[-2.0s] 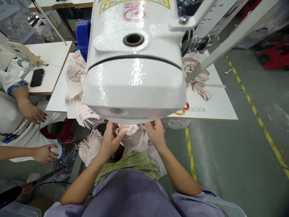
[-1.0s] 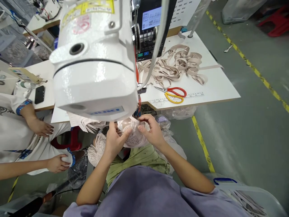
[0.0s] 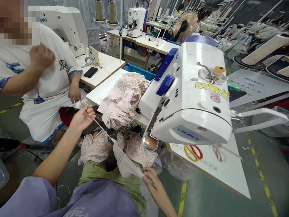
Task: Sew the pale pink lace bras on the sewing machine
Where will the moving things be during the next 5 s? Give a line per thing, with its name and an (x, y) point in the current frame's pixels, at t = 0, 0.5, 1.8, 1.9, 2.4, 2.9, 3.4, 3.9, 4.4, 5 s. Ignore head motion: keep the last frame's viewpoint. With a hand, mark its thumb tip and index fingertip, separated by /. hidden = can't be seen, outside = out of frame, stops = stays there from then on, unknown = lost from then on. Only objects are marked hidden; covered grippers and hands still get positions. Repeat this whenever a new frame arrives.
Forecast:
pale pink lace bra: (126, 157) (127, 156) (135, 158) (137, 160) (135, 161) (127, 150) (123, 144) (128, 146) (134, 148) (134, 149)
left hand: (88, 104)/(90, 107) (121, 142)/(118, 145) (133, 162)/(127, 162) (135, 163)/(128, 164) (132, 164)/(128, 164) unknown
right hand: (144, 175)/(142, 178) (134, 158)/(131, 159) (135, 161)/(133, 162) (136, 162)/(135, 165) (135, 162)/(134, 165) (136, 151)/(135, 153) (130, 157)/(132, 153) (142, 158)/(141, 158) (140, 155)/(138, 153) (140, 159)/(139, 160)

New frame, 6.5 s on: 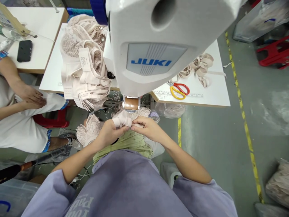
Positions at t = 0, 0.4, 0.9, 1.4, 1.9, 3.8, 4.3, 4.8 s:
pale pink lace bra: (125, 121) (125, 122) (126, 121) (121, 111) (124, 108) (122, 106) (122, 107) (127, 108)
left hand: (130, 127)/(128, 129) (131, 125)/(128, 127) (127, 121)/(127, 120) (124, 130)/(123, 110) (124, 117)/(131, 107) (130, 115)/(130, 105) (131, 114)/(130, 103) (134, 117)/(133, 98)
right hand: (132, 127)/(132, 128) (132, 126)/(134, 129) (136, 122)/(134, 122) (138, 107)/(140, 111) (135, 106)/(133, 105) unknown

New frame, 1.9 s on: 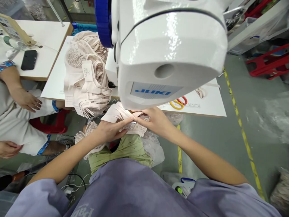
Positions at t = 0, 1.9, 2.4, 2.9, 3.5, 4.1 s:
pale pink lace bra: (125, 119) (123, 116) (123, 117) (128, 119) (127, 120) (139, 138)
left hand: (125, 128)/(132, 119) (131, 126)/(130, 116) (132, 125)/(131, 114) (134, 128)/(134, 110) (131, 128)/(127, 109) (134, 153)/(136, 137)

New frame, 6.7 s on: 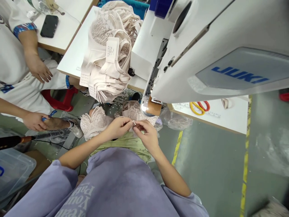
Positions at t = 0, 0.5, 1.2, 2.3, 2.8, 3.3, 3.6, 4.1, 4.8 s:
pale pink lace bra: (132, 124) (136, 121) (133, 122) (128, 122) (129, 122) (128, 120) (131, 119) (143, 130) (142, 115)
red and yellow scissors: (199, 107) (199, 107) (159, 143) (144, 139) (143, 137) (170, 134) (212, 102) stops
left hand: (134, 122)/(129, 130) (134, 119)/(131, 126) (131, 119)/(130, 126) (130, 120)/(127, 127) (129, 120)/(128, 127) (127, 117)/(126, 122) (135, 122)/(134, 130) (142, 143)/(142, 127) (147, 131)/(154, 111)
right hand: (136, 127)/(134, 123) (186, 108)/(185, 101) (161, 148)/(161, 138) (145, 147)/(144, 135) (142, 141)/(142, 132) (169, 133)/(171, 128) (164, 124)/(168, 114) (161, 124)/(155, 126) (160, 107)/(161, 103)

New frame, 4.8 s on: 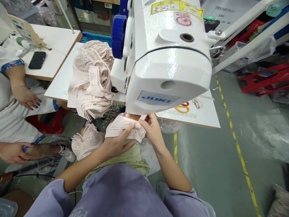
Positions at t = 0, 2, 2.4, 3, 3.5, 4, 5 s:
pale pink lace bra: (126, 128) (129, 122) (130, 123) (134, 123) (139, 135) (149, 148) (140, 145)
left hand: (134, 142)/(135, 123) (129, 135)/(132, 121) (131, 134)/(135, 120) (134, 135)/(139, 120) (141, 154)/(142, 138) (133, 149)/(135, 143) (134, 149)/(135, 152)
right hand: (140, 119)/(141, 115) (147, 103)/(143, 103) (149, 112)/(146, 110) (147, 119)/(144, 119) (141, 133)/(138, 133) (148, 142)/(148, 148) (144, 151)/(145, 154)

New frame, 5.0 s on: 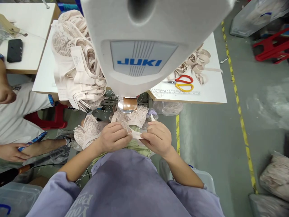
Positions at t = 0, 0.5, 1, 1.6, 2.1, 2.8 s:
pale pink lace bra: (133, 131) (132, 144) (132, 118) (80, 139) (86, 135) (86, 135)
pale pink lace bra: (133, 117) (133, 117) (133, 117) (133, 117) (137, 144) (129, 139)
left hand: (130, 136)/(131, 138) (127, 135)/(124, 124) (113, 124)/(113, 119) (83, 140)/(82, 148) (130, 126)/(130, 129) (132, 131)/(125, 136)
right hand: (140, 136)/(141, 139) (144, 142)/(137, 140) (168, 118)/(172, 116) (103, 144)/(102, 135) (136, 156)/(145, 157) (156, 55)/(157, 60)

